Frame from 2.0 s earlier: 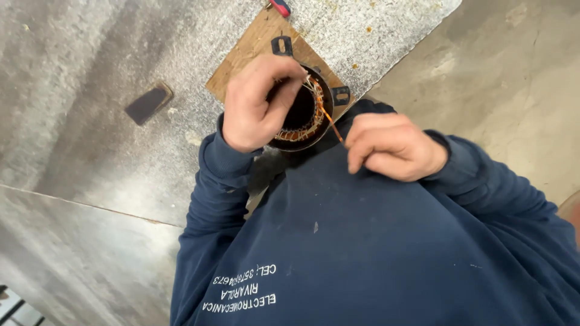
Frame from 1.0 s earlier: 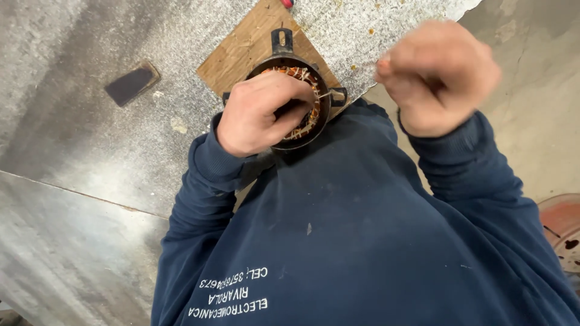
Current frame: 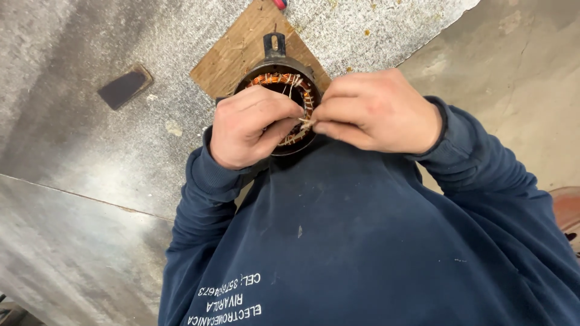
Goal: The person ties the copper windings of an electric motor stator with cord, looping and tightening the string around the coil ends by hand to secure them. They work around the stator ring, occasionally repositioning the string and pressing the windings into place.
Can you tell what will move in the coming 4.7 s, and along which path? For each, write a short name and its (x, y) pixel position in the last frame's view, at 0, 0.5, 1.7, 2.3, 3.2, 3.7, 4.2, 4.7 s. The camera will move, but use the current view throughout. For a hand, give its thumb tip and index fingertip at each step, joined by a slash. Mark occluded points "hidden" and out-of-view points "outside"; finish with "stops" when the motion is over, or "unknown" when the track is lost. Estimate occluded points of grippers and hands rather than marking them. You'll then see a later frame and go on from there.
pale lacing cord: (305, 121) (293, 84) (280, 96) (289, 97) (282, 73) (272, 82) (268, 76) (284, 79)
copper wire needle: hidden (261, 129) (290, 126) (277, 85) (275, 81) (287, 82) (253, 79) (296, 43)
left hand: (294, 119)/(297, 106) (280, 101)/(280, 96) (273, 96)/(265, 102) (270, 89)/(264, 92) (265, 62)/(258, 62) (271, 65)/(267, 70) (285, 73)/(288, 56) (280, 93)/(285, 80)
right hand: (322, 127)/(319, 116) (314, 64)/(299, 59) (299, 94)/(279, 78) (302, 125)/(296, 118) (290, 106)/(283, 103) (336, 110)/(323, 87) (311, 77)/(298, 50) outside

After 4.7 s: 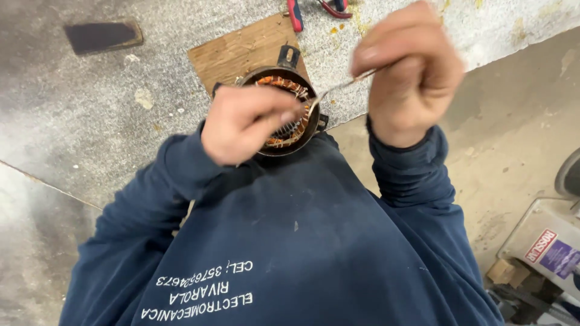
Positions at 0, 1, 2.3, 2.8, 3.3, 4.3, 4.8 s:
pale lacing cord: (315, 102) (314, 91) (316, 90) (318, 91) (319, 91) (297, 93) (307, 93)
copper wire needle: (355, 80) hidden hidden hidden hidden (378, 45) hidden
left hand: (292, 114)/(300, 107) (285, 114)/(292, 96) (276, 105)/(297, 89) (276, 101)/(293, 86) (275, 104)/(293, 91) (273, 98)/(291, 82) (270, 105)/(295, 86)
right hand: (414, 66)/(372, 51) (415, 20)/(391, 55) outside/(399, 39) (333, 72)/(327, 103) outside/(420, 27) (383, 60)/(358, 92) unknown

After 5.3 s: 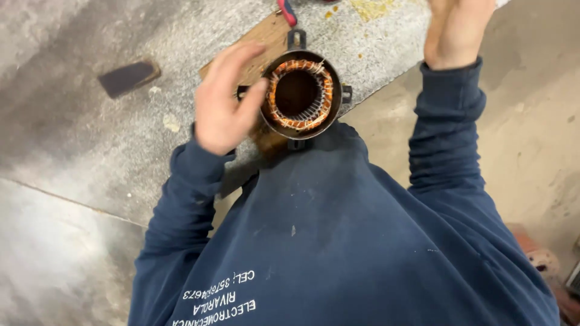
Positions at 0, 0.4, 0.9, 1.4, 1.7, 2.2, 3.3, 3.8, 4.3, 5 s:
pale lacing cord: (318, 64) (325, 63) (341, 75) hidden hidden hidden hidden hidden (269, 83) (317, 84)
copper wire needle: hidden hidden (366, 103) hidden hidden hidden hidden hidden (302, 117) (256, 209)
green lighter: hidden hidden hidden (387, 40) (387, 40) (387, 40) (387, 40) (387, 40) (387, 40) (434, 43)
left hand: (262, 86)/(261, 50) (289, 86)/(293, 62) (317, 79)/(328, 58) (313, 74)/(320, 48) (290, 73)/(284, 56) (273, 74)/(269, 67) (267, 73)/(267, 64) (265, 85)/(265, 67) (301, 138)/(305, 130) (298, 137)/(303, 132)

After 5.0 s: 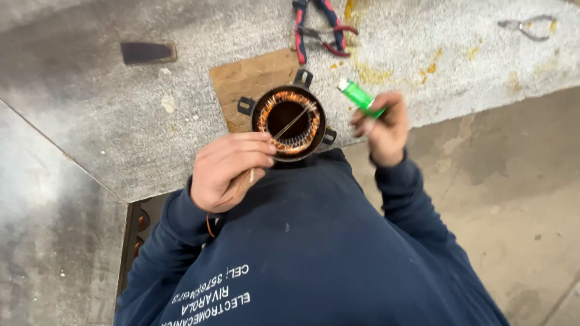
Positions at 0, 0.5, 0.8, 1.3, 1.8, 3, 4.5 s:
pale lacing cord: (288, 126) (286, 128) (290, 120) (298, 126) (299, 119) (293, 123) (173, 74)
copper wire needle: (210, 225) (200, 185) (206, 155) (199, 196) (210, 193) (213, 196) (208, 95)
green lighter: (360, 97) (386, 155) (319, 133) (355, 112) (349, 94) (330, 90) (404, 218)
left hand: (265, 167)/(269, 163) (256, 143)/(271, 143) (271, 140)/(281, 143) (268, 159)/(275, 160) (277, 166)/(279, 163) (274, 165)/(277, 163) (187, 110)/(181, 87)
right hand: (369, 121)/(379, 105) (393, 157)/(392, 123) (330, 147)/(325, 121) (330, 138)/(319, 114) (318, 128)/(315, 108) (318, 130)/(322, 113) (413, 240)/(401, 242)

